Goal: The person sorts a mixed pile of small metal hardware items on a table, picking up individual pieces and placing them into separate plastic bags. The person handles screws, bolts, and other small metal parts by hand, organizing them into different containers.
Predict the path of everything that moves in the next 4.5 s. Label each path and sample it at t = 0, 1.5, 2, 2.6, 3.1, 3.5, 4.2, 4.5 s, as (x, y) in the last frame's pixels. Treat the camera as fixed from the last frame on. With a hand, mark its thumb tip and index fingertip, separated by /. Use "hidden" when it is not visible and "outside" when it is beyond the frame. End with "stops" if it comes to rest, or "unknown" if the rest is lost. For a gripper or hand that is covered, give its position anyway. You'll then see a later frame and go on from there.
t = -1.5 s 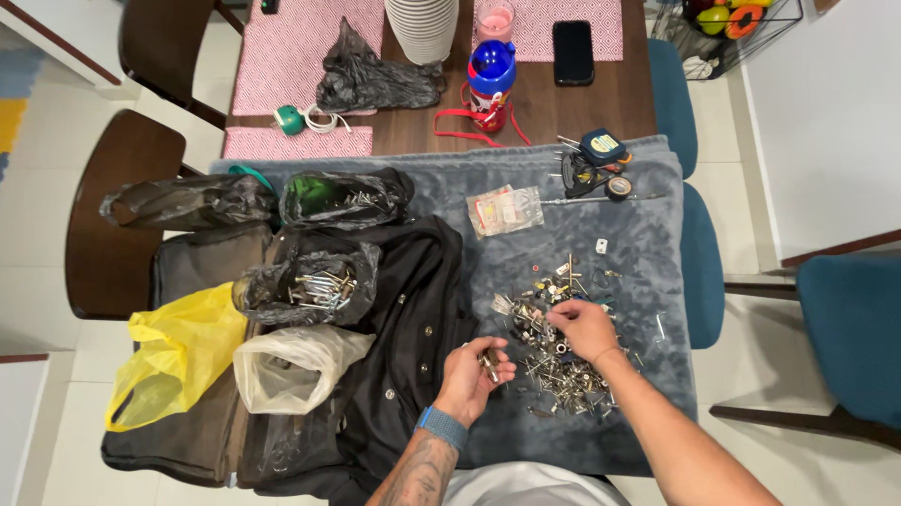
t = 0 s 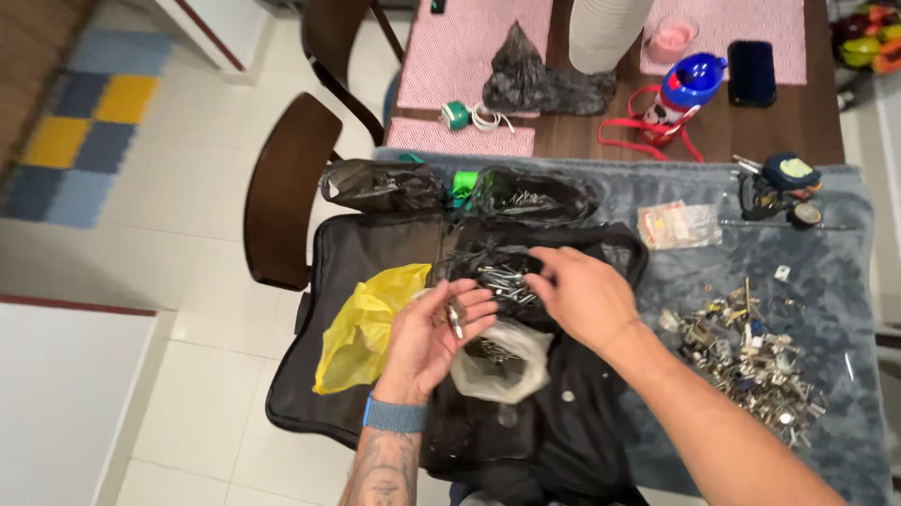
white plastic bag: (501, 363) (494, 349) (498, 350) (494, 361) (496, 349) (491, 356) (512, 347) (504, 354)
metal latch piece: (455, 319) (442, 376) (485, 365) (501, 354) hidden hidden hidden hidden
left hand: (441, 285)/(472, 288) (455, 344)/(474, 357) (489, 392)/(487, 389) (451, 357)/(470, 334) (480, 392)/(502, 352) (465, 339)/(456, 319) (475, 359)/(470, 340) (468, 352)/(467, 331)
right hand: (529, 281)/(531, 260) (523, 368)/(519, 342) (496, 383)/(497, 379) (513, 369)/(526, 356) (472, 408)/(472, 385) (506, 375)/(512, 376) (490, 351)/(491, 339) (519, 363)/(516, 346)

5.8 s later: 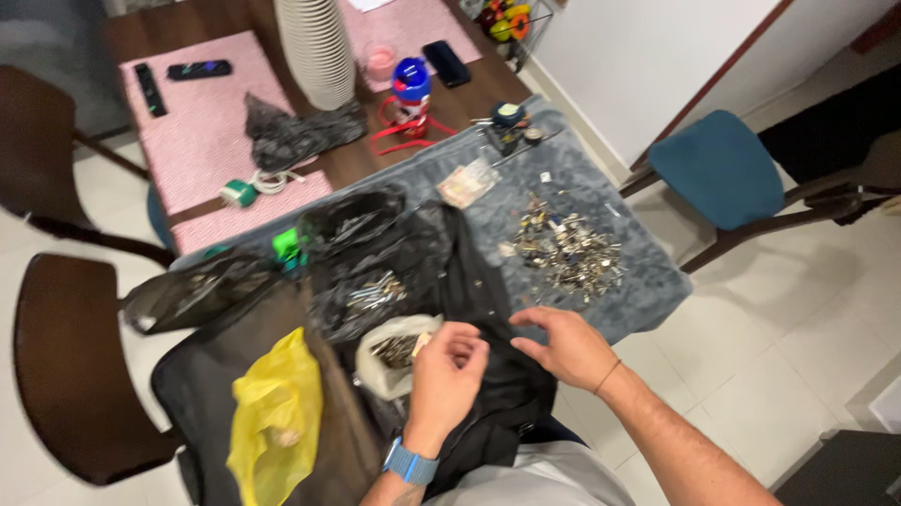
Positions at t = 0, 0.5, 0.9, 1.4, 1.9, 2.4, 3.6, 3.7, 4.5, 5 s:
left hand: (487, 344)/(479, 335) (554, 297)/(546, 293) (553, 300)/(546, 299) (552, 282)/(544, 283) (549, 282)/(539, 283) (547, 281)/(539, 283) (509, 264)/(531, 284) (507, 264)/(528, 283) (514, 267)/(523, 280) (512, 265)/(521, 278)
right hand: (518, 344)/(518, 322) (577, 254)/(574, 250) (542, 259)/(540, 251) (562, 240)/(553, 239) (531, 248)/(529, 245) (548, 249)/(546, 245) (521, 262)/(521, 251) (526, 264)/(522, 255) (516, 261)/(517, 259) (537, 235)/(526, 235)

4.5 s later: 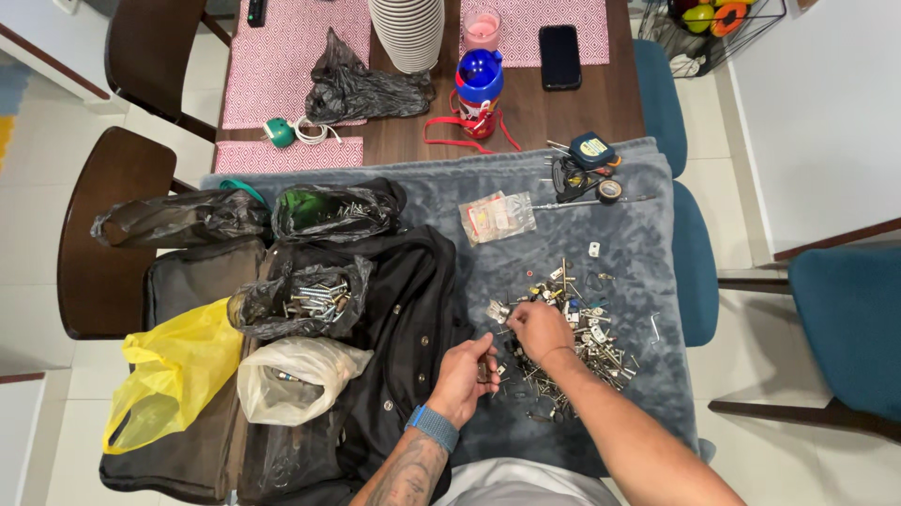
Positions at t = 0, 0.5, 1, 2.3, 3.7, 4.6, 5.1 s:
brass metal bracket: (483, 370) (482, 369) (483, 369) (475, 375) (232, 372) (278, 380) hidden
few short bolts: hidden (547, 319) hidden (544, 322) (340, 405) (339, 319) hidden
left hand: (488, 335)/(491, 353) (487, 334)/(488, 351) (488, 335)/(489, 351) (480, 340)/(483, 358) (231, 390)/(239, 373) (255, 354)/(250, 355) (259, 375)/(257, 370)
right hand: (510, 322)/(515, 318) (545, 308)/(536, 300) (519, 310)/(516, 301) (597, 273)/(527, 292) (388, 361)/(339, 350) (336, 288)/(330, 294) (387, 334)/(381, 323)

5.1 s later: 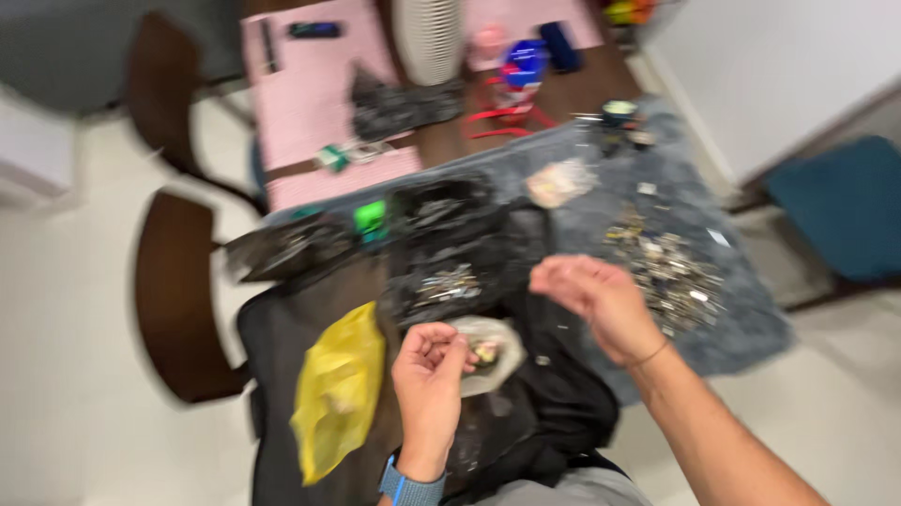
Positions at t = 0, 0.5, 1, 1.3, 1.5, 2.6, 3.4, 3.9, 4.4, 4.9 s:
bunch of long bolts: hidden hidden hidden hidden hidden (633, 282) (635, 298) (648, 307) (667, 315) (685, 278)
left hand: (461, 340)/(456, 337) (673, 339)/(666, 331) (686, 305)/(675, 303) (671, 287)/(660, 285) (661, 263)/(658, 259) (647, 282)/(632, 267) (643, 290)/(634, 277) (655, 301)/(646, 288) (677, 305)/(668, 294) (699, 273)/(694, 266)
right hand: (566, 271)/(548, 268) (681, 302)/(667, 299) (653, 220)/(659, 219) (663, 238)/(661, 243) (679, 288)/(670, 288) (658, 232)/(653, 233) (685, 247)/(680, 242) (722, 268)/(718, 259) (710, 249)/(709, 237) (717, 292)/(711, 287)

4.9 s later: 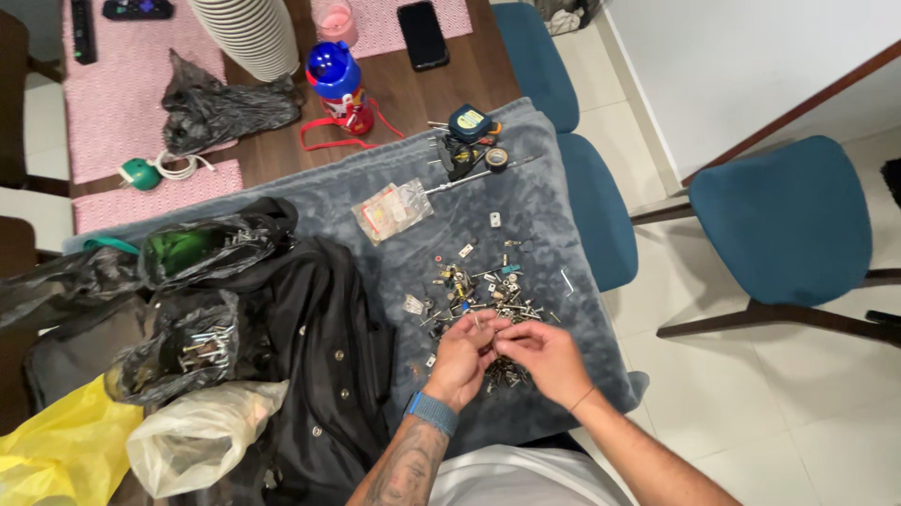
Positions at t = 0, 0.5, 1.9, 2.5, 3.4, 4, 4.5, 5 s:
bunch of long bolts: (477, 329) (463, 348) (452, 357) (458, 353) (455, 354) stops
left hand: (488, 325)/(493, 313) (473, 352)/(476, 332) (461, 357)/(463, 342) (468, 355)/(471, 340) (466, 355)/(468, 340) stops
right hand: (508, 345)/(507, 337) (489, 288)/(495, 277) (512, 303)/(513, 294) (514, 301)/(522, 297) (507, 304)/(516, 297) (514, 296)/(516, 297) (554, 267)/(556, 286) (515, 265)/(522, 268)

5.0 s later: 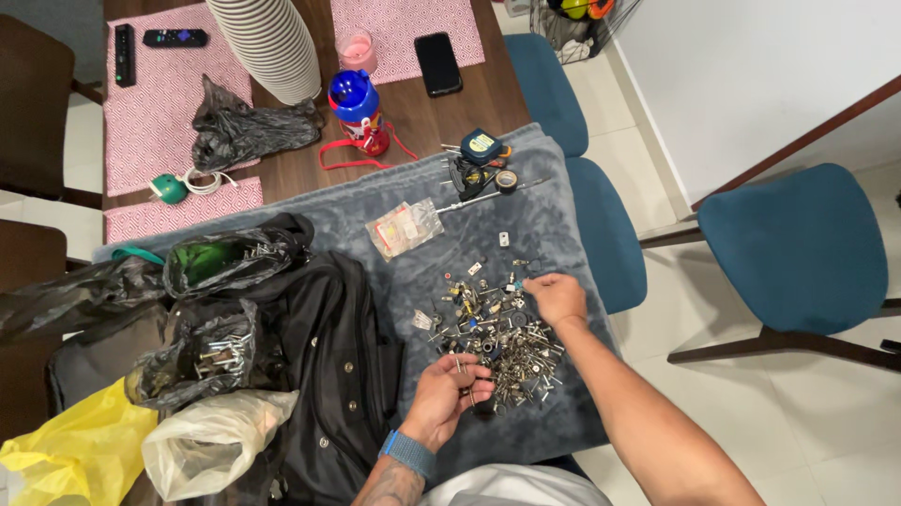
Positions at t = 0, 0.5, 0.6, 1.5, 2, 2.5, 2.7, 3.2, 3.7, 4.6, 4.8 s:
bunch of long bolts: (460, 370) (462, 366) (467, 365) (471, 373) (363, 401) (150, 371) (180, 317) hidden hidden hidden hidden
handful of silver screws: (561, 308) (555, 303) (553, 307) (541, 337) (431, 362) (292, 394) (300, 410) (247, 420) (175, 446) hidden hidden
left hand: (471, 374)/(475, 359) (472, 368)/(476, 353) (476, 367)/(480, 352) (484, 377)/(486, 353) (374, 401)/(385, 384) (162, 375)/(177, 362) (188, 326)/(198, 312) (179, 339)/(187, 331) (139, 405)/(148, 397) (121, 409)/(124, 405) (146, 408)/(147, 402)
right hand: (526, 282)/(533, 286) (561, 286)/(560, 300) (559, 300)/(563, 322) (542, 348)/(537, 347) (393, 410)/(394, 400) (286, 357)/(273, 371) (292, 370)/(282, 379) (272, 365)/(242, 376) (212, 383)/(164, 398) (225, 304)/(226, 307) (220, 355)/(219, 354)

